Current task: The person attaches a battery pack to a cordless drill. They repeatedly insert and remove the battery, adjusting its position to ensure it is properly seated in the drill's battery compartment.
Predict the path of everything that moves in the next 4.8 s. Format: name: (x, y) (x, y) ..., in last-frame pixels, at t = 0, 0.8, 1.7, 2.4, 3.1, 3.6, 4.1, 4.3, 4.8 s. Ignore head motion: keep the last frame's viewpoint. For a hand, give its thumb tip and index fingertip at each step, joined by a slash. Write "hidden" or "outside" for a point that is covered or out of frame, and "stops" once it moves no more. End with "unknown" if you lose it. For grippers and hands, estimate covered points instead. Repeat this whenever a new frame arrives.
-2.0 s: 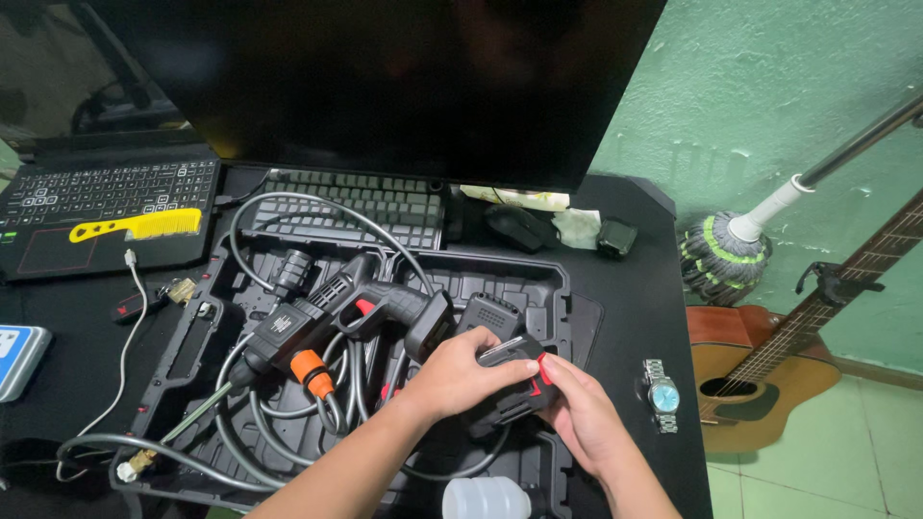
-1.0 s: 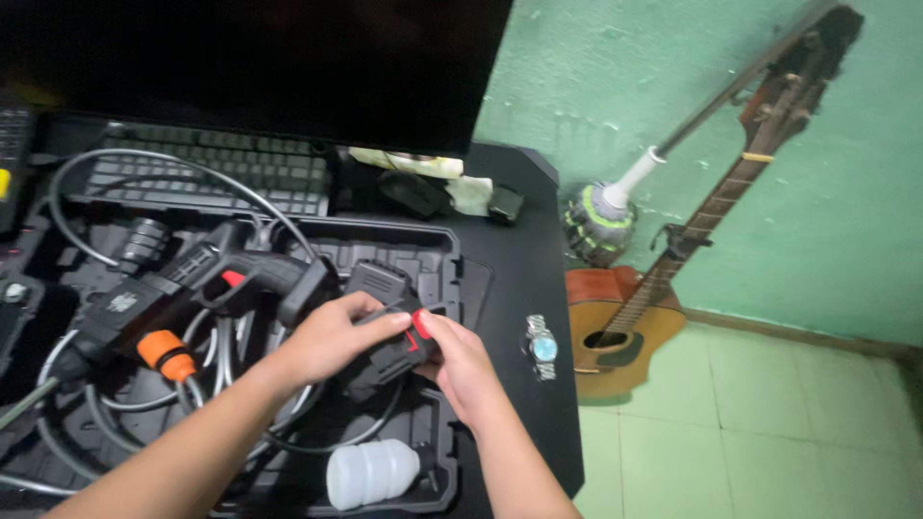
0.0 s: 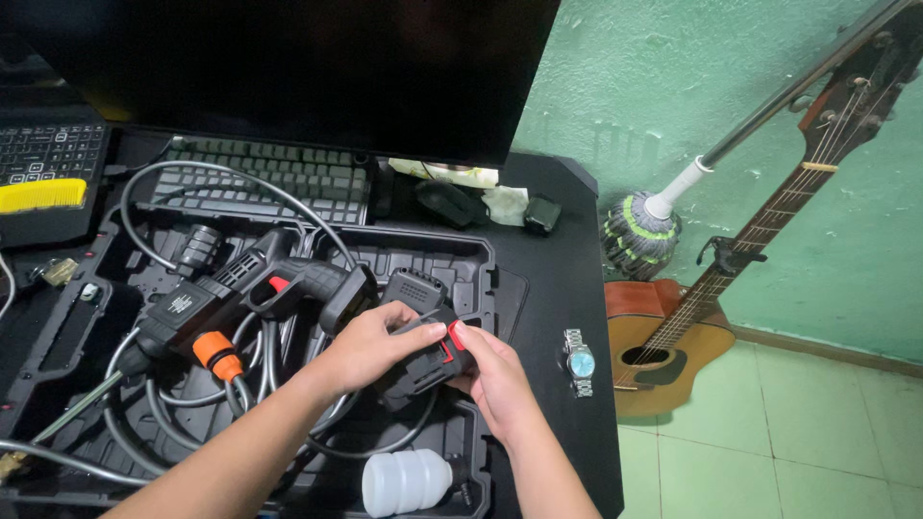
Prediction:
black battery pack with white label: (424, 362) (423, 361) (427, 335) (410, 305) (413, 305) (405, 307) (395, 310) stops
left hand: (438, 330)/(421, 331) (438, 333)/(421, 336) (395, 277)/(416, 322) (349, 275)/(367, 301) (343, 299)/(358, 308) (346, 304)/(359, 309) (358, 304)/(363, 307) (361, 304)/(371, 313) (356, 300)/(372, 310)
right hand: (465, 328)/(443, 332) (464, 331)/(442, 329) (446, 307)/(442, 271) (410, 267)/(419, 250) (430, 251)/(432, 261) (417, 256)/(418, 265) (403, 262)/(413, 266) (402, 271)/(412, 274) (394, 280)/(413, 276)

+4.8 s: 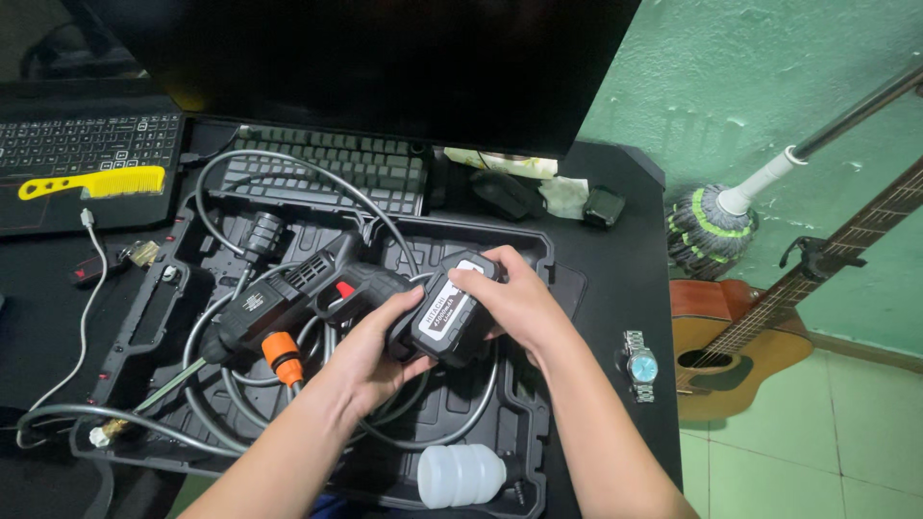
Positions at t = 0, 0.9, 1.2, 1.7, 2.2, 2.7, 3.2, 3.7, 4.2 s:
black battery pack with white label: (453, 311) (453, 318) (459, 318) (446, 302) (438, 279) (426, 293) (434, 293) (445, 294) (444, 300)
black cordless drill-style tool with red trigger: (306, 296) (306, 297) (311, 296) (300, 293) (301, 284) (304, 281) (311, 280) (310, 285) (316, 273)
left hand: (415, 292)/(428, 302) (413, 302)/(431, 309) (417, 304)/(434, 313) (407, 283)/(430, 294) (395, 252)/(417, 265) (376, 251)/(423, 262) (392, 247)/(417, 257) (422, 269)/(377, 259) (396, 355)/(477, 239)
right hand: (455, 274)/(471, 269) (477, 266)/(468, 267) (479, 264)/(468, 269) (460, 248)/(468, 258) (445, 217)/(443, 234) (454, 212)/(442, 238) (483, 239)/(451, 244) (491, 251)/(426, 251) (476, 256)/(423, 251)

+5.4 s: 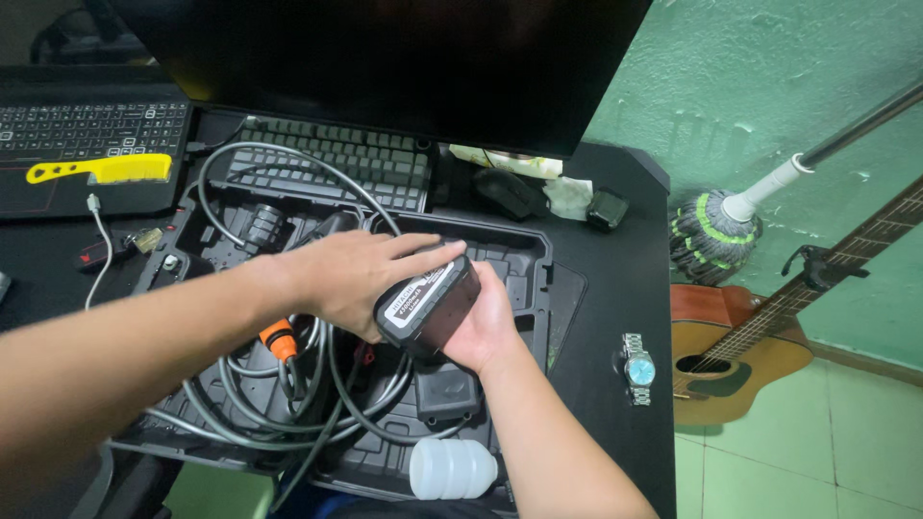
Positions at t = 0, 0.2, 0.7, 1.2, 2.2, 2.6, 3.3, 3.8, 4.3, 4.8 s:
black battery pack with white label: (430, 301) (429, 302) (431, 292) (429, 292) (428, 293) (426, 292) (427, 292) (426, 293) (427, 292) (432, 269)
black cordless drill-style tool with red trigger: (306, 262) (296, 266) (292, 276) (289, 275) stops
left hand: (375, 338)/(467, 244) (393, 367)/(447, 232) (437, 317)/(395, 244) (436, 317)/(400, 252) (434, 317)/(410, 262) (432, 317)/(405, 263) (434, 317)/(404, 263) (434, 316)/(404, 262) (436, 318)/(402, 255) (441, 302)/(410, 224)
right hand: (466, 260)/(420, 255) (469, 253)/(424, 252) (474, 253)/(425, 258) (473, 251)/(424, 258) (470, 251)/(421, 258) (471, 251)/(422, 257) (469, 251)/(419, 259) (469, 251)/(419, 259) (469, 251)/(420, 258) (475, 274)/(478, 262)

